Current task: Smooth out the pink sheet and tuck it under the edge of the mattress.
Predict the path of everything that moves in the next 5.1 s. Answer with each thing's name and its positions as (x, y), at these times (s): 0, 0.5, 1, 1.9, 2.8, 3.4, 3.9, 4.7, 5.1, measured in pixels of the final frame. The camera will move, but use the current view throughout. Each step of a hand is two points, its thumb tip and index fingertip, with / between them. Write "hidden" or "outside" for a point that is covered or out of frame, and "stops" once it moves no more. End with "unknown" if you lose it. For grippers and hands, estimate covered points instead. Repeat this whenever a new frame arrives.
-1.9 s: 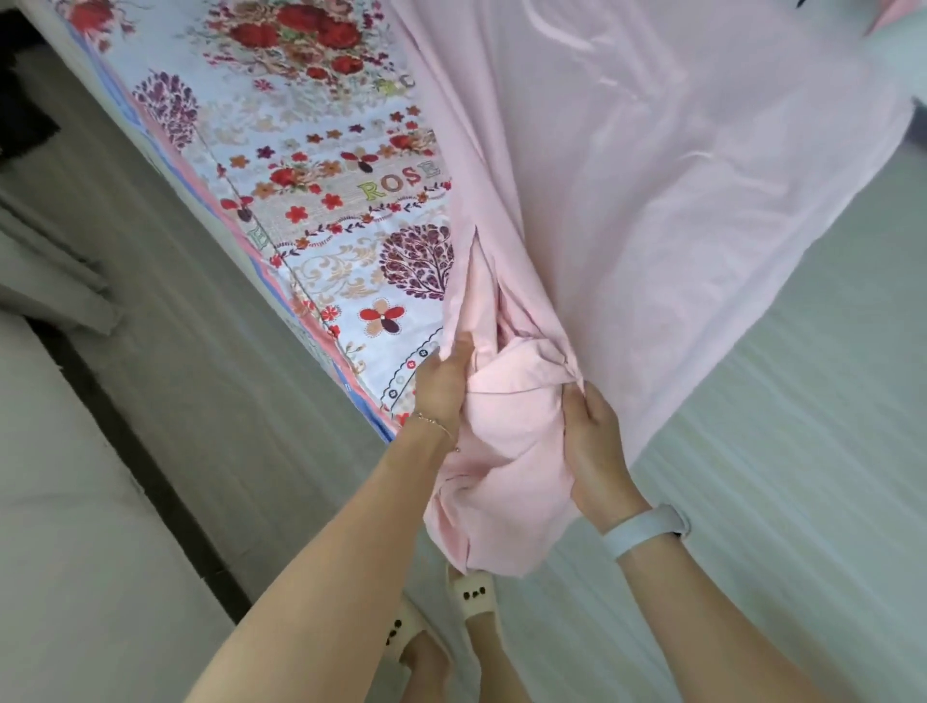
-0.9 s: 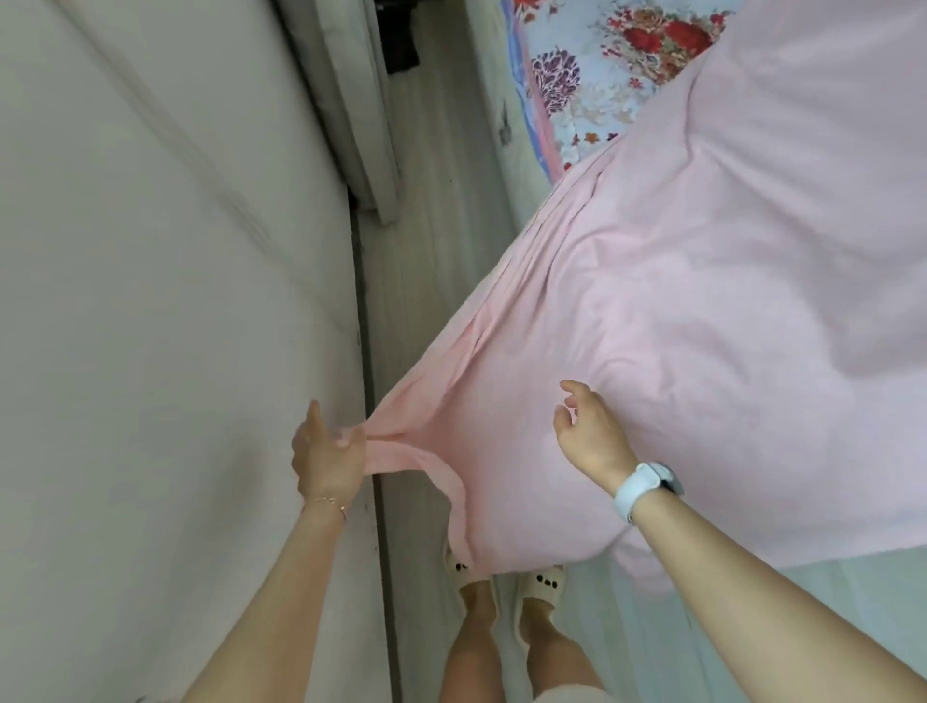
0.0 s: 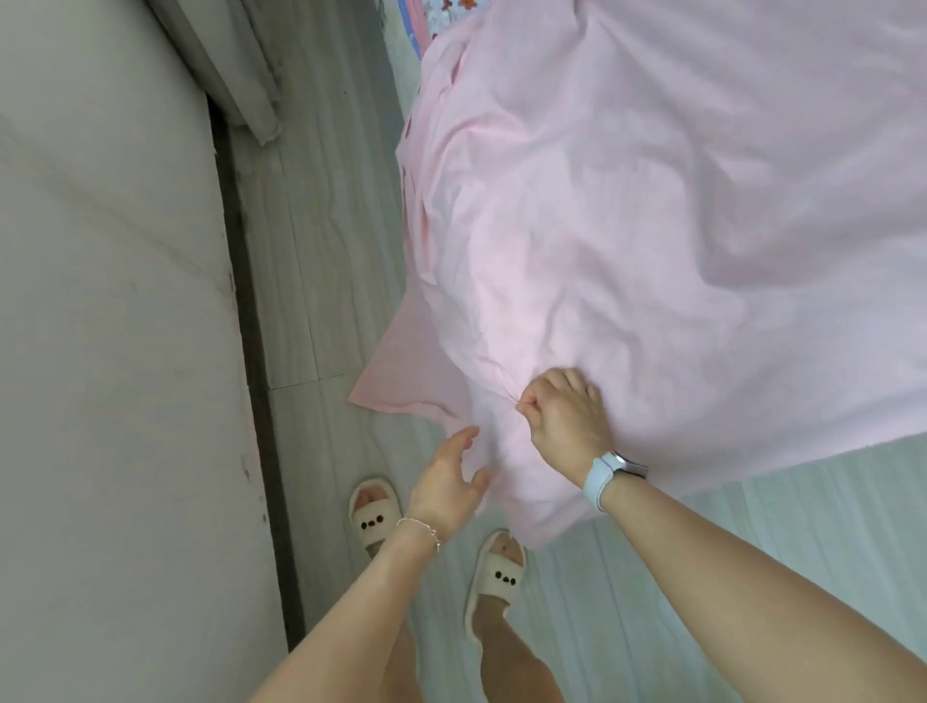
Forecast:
pink bed sheet: (666, 232) (713, 278) (770, 280) outside outside outside (835, 211) outside outside
left hand: (491, 467)/(476, 425) (491, 528)/(484, 549) (538, 519)/(519, 472) (838, 294)/(812, 301) (909, 305)/(846, 298) (838, 410)/(783, 411) (605, 489)/(634, 511) outside (798, 602)/(785, 599)
right hand: (523, 400)/(526, 405) (596, 503)/(603, 445) (641, 500)/(633, 501) (865, 280)/(842, 296) outside (847, 361)/(802, 312) (755, 420)/(742, 394) outside outside

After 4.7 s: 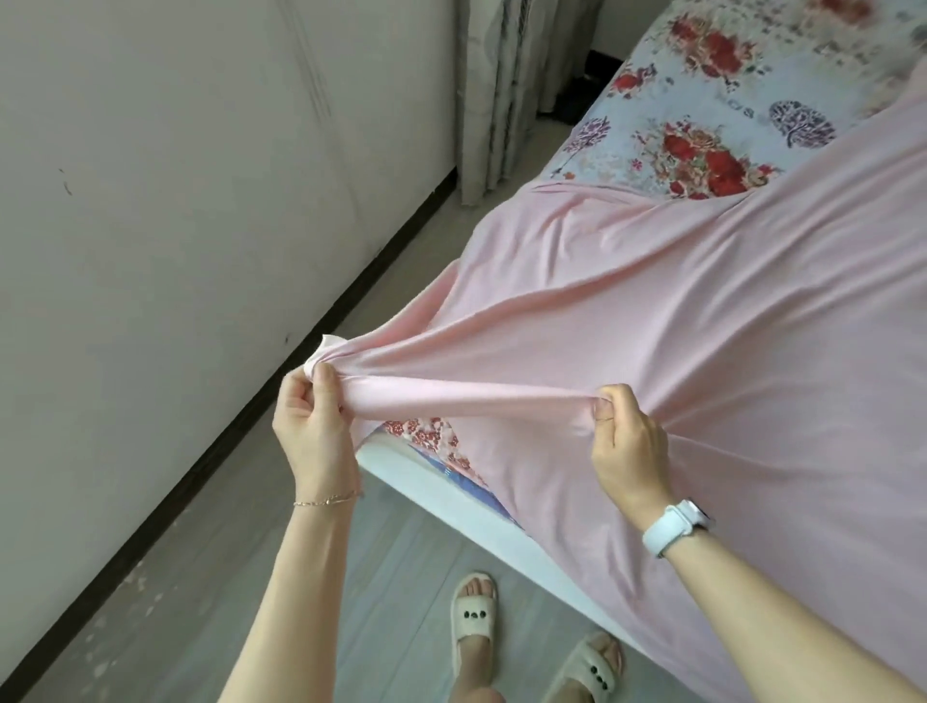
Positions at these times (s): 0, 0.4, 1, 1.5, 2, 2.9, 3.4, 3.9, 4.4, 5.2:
pink bed sheet: (724, 377) (738, 413) (832, 450) (877, 476) (898, 472) outside outside outside outside outside
left hand: (324, 361)/(332, 377) (393, 524)/(396, 532) (790, 578)/(771, 528) (748, 520)/(742, 520) (831, 525)/(844, 537) outside outside outside outside outside
right hand: (600, 394)/(594, 400) (614, 536)/(612, 540) (883, 636)/(886, 603) (841, 590)/(841, 545) (796, 527)/(783, 509) outside outside outside outside outside

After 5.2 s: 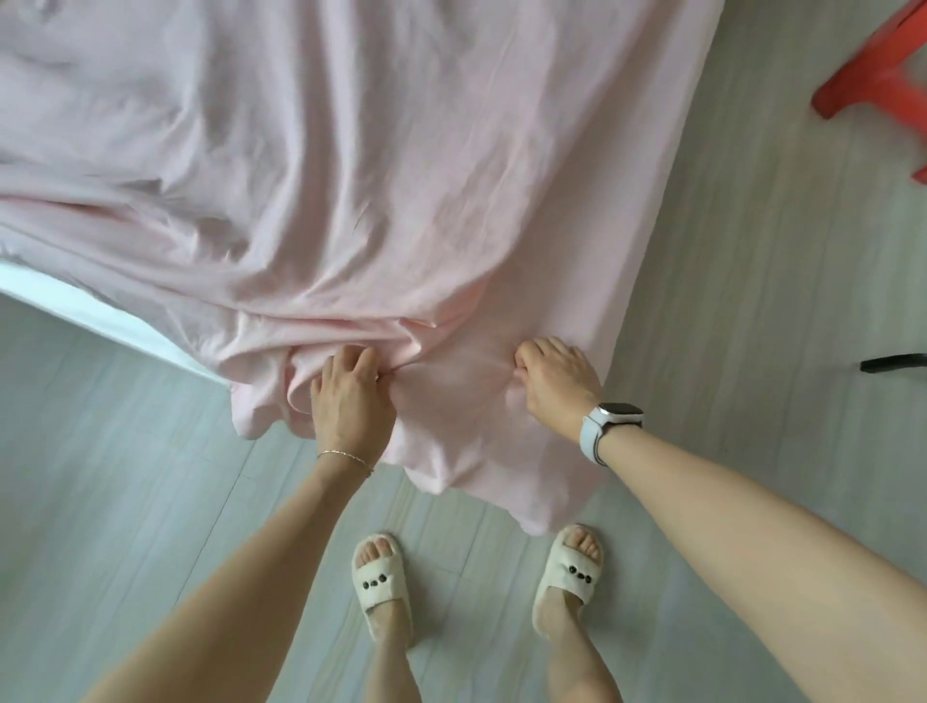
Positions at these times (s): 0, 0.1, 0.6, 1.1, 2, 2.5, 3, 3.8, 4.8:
pink bed sheet: (362, 167) (375, 148) outside (469, 97) (440, 295) (576, 301) (585, 258) (429, 159) (354, 185)
left hand: (376, 379)/(373, 382) (392, 383)/(391, 387) (593, 369)/(615, 393) (662, 542)/(652, 534) (491, 487)/(493, 497) (495, 583)/(520, 610) (560, 554)/(509, 537) (520, 466)/(525, 442) (333, 421)/(314, 454)
right hand: (519, 359)/(521, 359) (537, 361)/(537, 361) (697, 318)/(708, 327) (850, 489)/(853, 481) (579, 501)/(572, 506) (784, 679)/(743, 615) (798, 636)/(770, 594) (555, 418)/(535, 372) (417, 405)/(401, 371)

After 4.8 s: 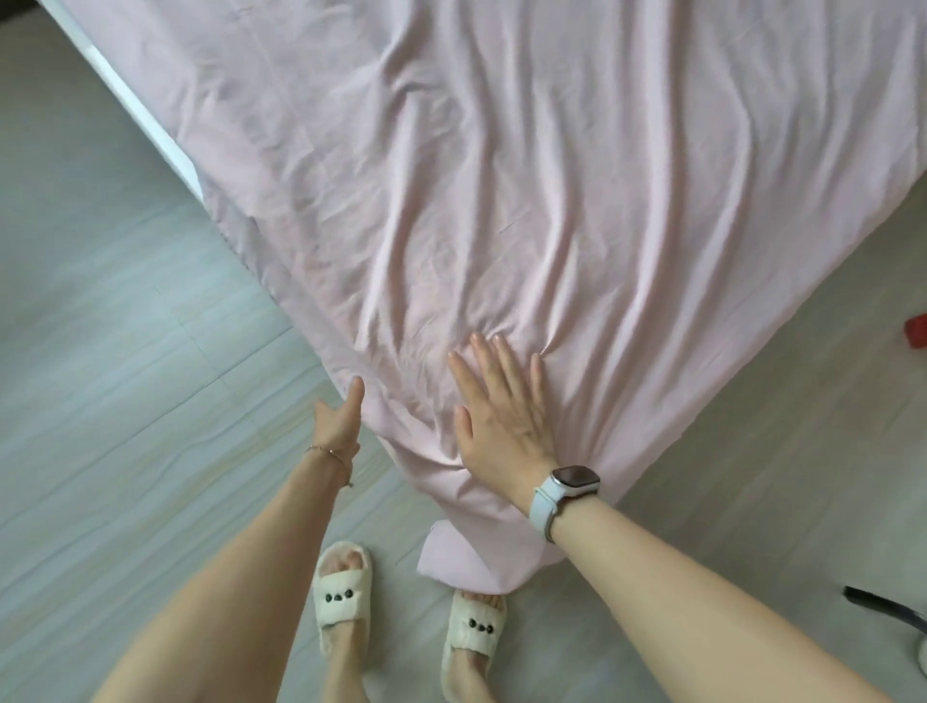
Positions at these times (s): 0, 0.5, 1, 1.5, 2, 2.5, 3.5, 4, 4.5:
pink bed sheet: (521, 174) (407, 181) (222, 141) (199, 44) outside outside outside outside outside
left hand: (360, 380)/(320, 400) (332, 344)/(325, 355) (205, 469)/(191, 484) (99, 256)/(115, 265) (124, 96)/(153, 137) outside outside outside outside
right hand: (462, 408)/(457, 367) (344, 305)/(355, 272) (156, 334)/(227, 290) (128, 158)/(148, 163) (132, 42)/outside outside outside outside outside

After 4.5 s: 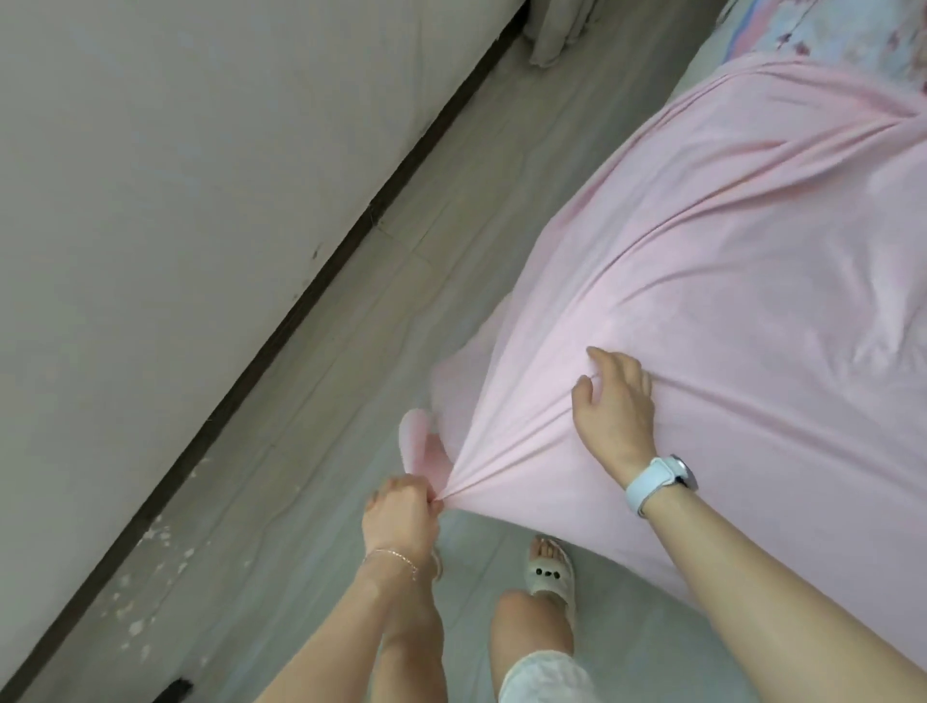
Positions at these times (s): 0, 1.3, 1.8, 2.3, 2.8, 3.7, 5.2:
pink bed sheet: (739, 333) outside outside outside outside outside outside
left hand: (433, 496)/(428, 497) (758, 40)/(755, 52) (887, 57)/(859, 82) outside outside outside outside
right hand: (585, 378)/(591, 347) (685, 149)/(720, 162) (737, 142)/(727, 169) outside outside outside outside

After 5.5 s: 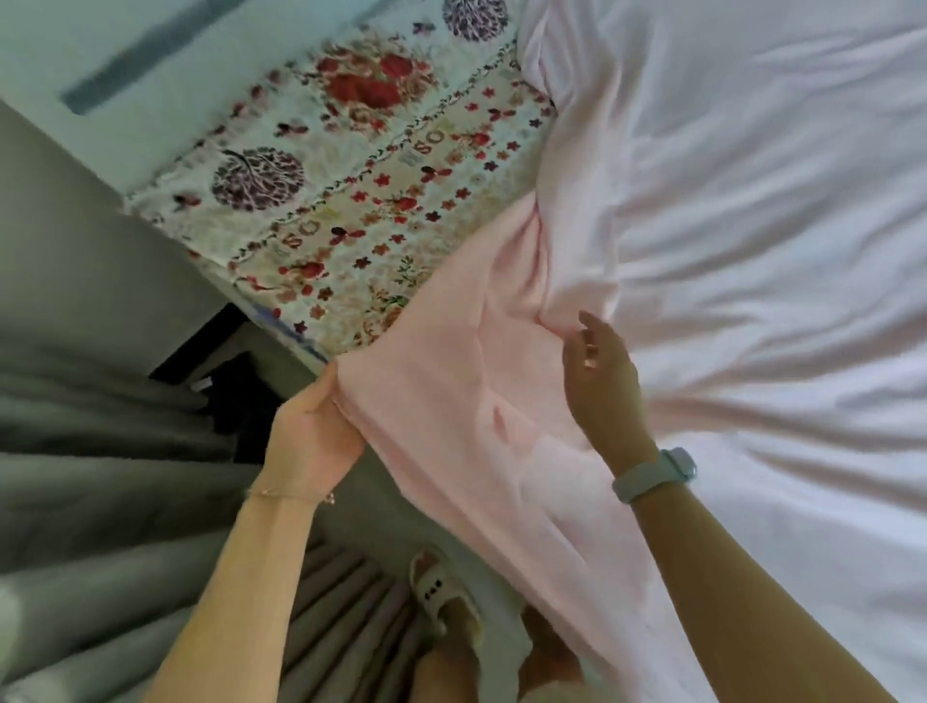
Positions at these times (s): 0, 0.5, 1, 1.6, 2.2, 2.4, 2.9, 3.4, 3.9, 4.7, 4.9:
pink bed sheet: (724, 348) (599, 277) (675, 244) (369, 262) (413, 177) (447, 172) (376, 133) (247, 31) outside (178, 80) (127, 63)
left hand: (339, 356)/(381, 339) (310, 343)/(334, 347) (438, 339)/(437, 358) (111, 334)/(158, 308) (190, 298)/(200, 294) (257, 268)/(260, 268) (211, 202)/(217, 204) (114, 146)/(102, 165) (28, 47)/(16, 72) (30, 144)/(58, 181) outside/(8, 134)
right hand: (568, 326)/(580, 303) (397, 334)/(388, 343) (446, 322)/(424, 335) (246, 266)/(300, 262) (283, 301)/(303, 315) (331, 240)/(332, 243) (300, 175)/(310, 165) (156, 115)/(123, 69) (59, 25)/(78, 35) (150, 110)/(154, 113) (97, 47)/(104, 54)

